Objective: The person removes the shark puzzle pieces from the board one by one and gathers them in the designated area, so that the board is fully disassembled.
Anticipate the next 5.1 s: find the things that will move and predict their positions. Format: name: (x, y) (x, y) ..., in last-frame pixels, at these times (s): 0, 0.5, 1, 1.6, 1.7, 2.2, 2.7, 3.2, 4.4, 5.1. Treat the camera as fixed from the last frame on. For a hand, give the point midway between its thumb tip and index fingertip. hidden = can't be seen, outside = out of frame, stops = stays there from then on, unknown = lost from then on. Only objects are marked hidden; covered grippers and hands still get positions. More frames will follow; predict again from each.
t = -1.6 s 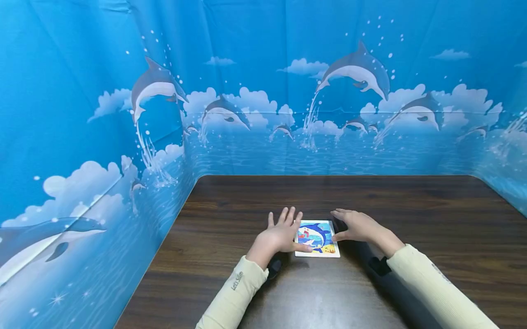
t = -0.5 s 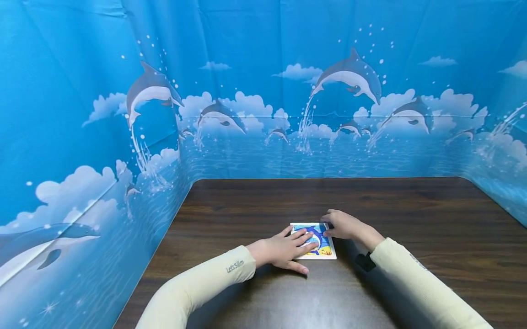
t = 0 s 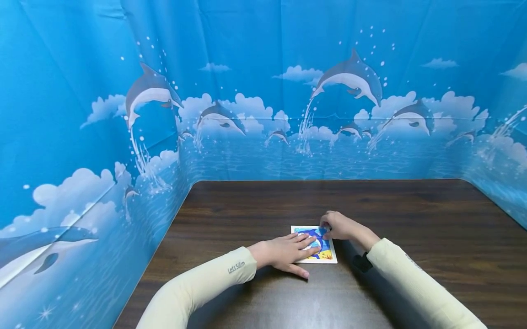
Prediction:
light and dark blue corner puzzle piece: (324, 231) (322, 231) (322, 231) (365, 228) (372, 231) (377, 232) stops
right hand: (315, 234) (314, 235) (314, 233) (359, 226) (365, 228) (372, 230) (369, 230) (328, 224) (304, 235) (305, 235)

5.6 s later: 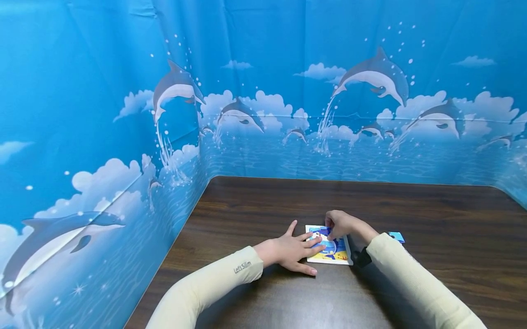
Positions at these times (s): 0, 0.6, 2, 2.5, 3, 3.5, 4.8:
dark blue shark-back puzzle piece: (325, 232) (327, 221) (372, 235) (372, 236) (375, 237) stops
right hand: (320, 234) (325, 221) (369, 234) (368, 235) (371, 235) (353, 225) (310, 231)

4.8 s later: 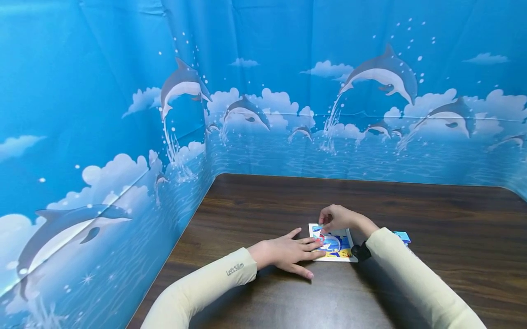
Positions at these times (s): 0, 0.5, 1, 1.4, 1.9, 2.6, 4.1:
light blue and white corner puzzle piece: (317, 229) (316, 230) (316, 229) (317, 228) (355, 223) (362, 236) (361, 239)
right hand: (315, 229) (310, 231) (310, 231) (312, 228) (348, 220) (355, 232) (363, 233)

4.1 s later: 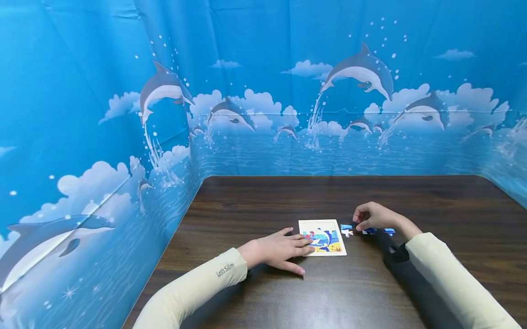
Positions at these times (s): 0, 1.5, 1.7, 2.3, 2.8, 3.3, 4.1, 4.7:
right hand: (350, 227) (320, 235) (320, 236) (321, 236) (321, 234) (321, 230) (319, 236) (322, 230)

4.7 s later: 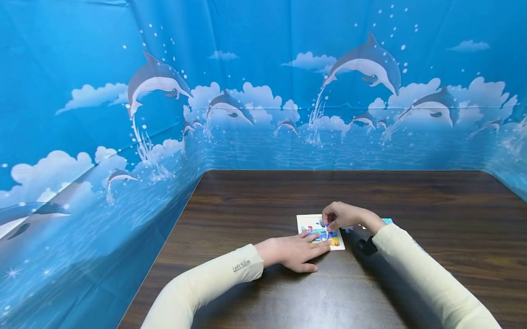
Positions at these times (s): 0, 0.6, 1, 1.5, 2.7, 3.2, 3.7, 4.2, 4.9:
blue puzzle piece with white stripe: (329, 228) (326, 229) (344, 232) (375, 238) (394, 246) stops
right hand: (321, 229) (320, 229) (337, 228) (368, 233) (383, 241) (357, 235) (324, 232) (316, 233) (313, 231)

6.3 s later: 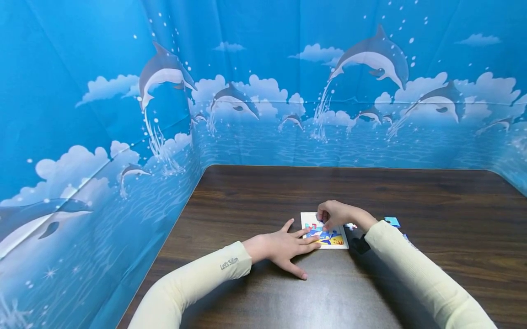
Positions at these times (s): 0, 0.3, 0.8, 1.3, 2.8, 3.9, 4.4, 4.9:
white and blue shark-belly puzzle piece: (322, 229) (321, 229) (321, 229) (323, 227) (384, 245) (384, 251) (384, 251) hidden
right hand: (314, 226) (314, 228) (313, 227) (315, 226) (375, 238) (331, 228) (319, 226) (303, 228)

